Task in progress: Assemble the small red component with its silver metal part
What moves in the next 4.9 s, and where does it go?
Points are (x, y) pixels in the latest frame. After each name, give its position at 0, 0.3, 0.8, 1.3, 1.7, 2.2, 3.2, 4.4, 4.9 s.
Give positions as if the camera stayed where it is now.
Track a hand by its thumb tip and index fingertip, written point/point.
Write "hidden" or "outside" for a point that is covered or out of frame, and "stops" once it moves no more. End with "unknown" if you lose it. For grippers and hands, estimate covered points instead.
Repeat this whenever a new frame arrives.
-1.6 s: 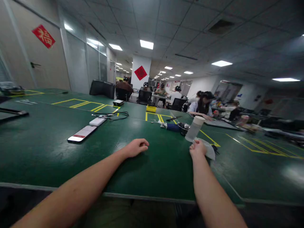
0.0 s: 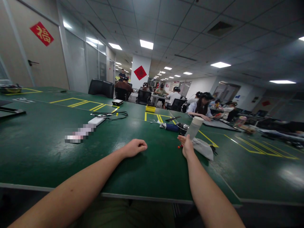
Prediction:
small red plastic component: (179, 147) (161, 148) (146, 154) (146, 152) (146, 150) (147, 148) stops
left hand: (146, 148)/(147, 149) (146, 148)/(146, 149) (143, 157)/(145, 154) (142, 152)/(145, 152) (141, 148)/(144, 145) (144, 147)/(146, 144) stops
right hand: (189, 136)/(179, 137) (166, 135)/(156, 139) (146, 159)/(147, 156) (145, 156)/(146, 154) (147, 152)/(146, 152) (149, 147)/(147, 146) (149, 147)/(147, 145) stops

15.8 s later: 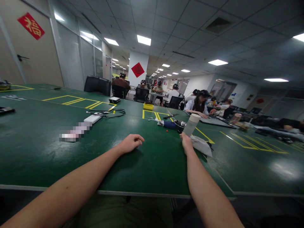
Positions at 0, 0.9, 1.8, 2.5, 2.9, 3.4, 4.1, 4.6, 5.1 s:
small silver metal part: hidden hidden hidden (127, 154) (132, 146) (137, 144) (138, 144) stops
left hand: (141, 143)/(144, 142) (142, 142)/(145, 141) (138, 146)/(141, 145) (126, 154)/(124, 149) (130, 150)/(133, 148) (134, 147)/(138, 144) (137, 144)/(139, 143) (139, 146)/(141, 144) (140, 146)/(142, 144)
right hand: (182, 133)/(179, 135) (175, 140)/(173, 140) (148, 134)/(143, 135) (139, 147)/(136, 146) (139, 149)/(138, 148) (143, 146)/(141, 144) (143, 145)/(142, 142) stops

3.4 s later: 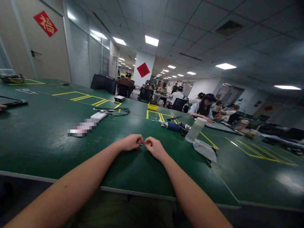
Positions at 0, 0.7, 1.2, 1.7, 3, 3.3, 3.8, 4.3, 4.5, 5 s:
left hand: (137, 146)/(142, 144) (141, 144)/(143, 143) (143, 146)/(144, 144) (144, 146)/(146, 144) (145, 145)/(147, 143) (145, 144)/(147, 143) (145, 144)/(147, 143) (145, 144)/(147, 142) stops

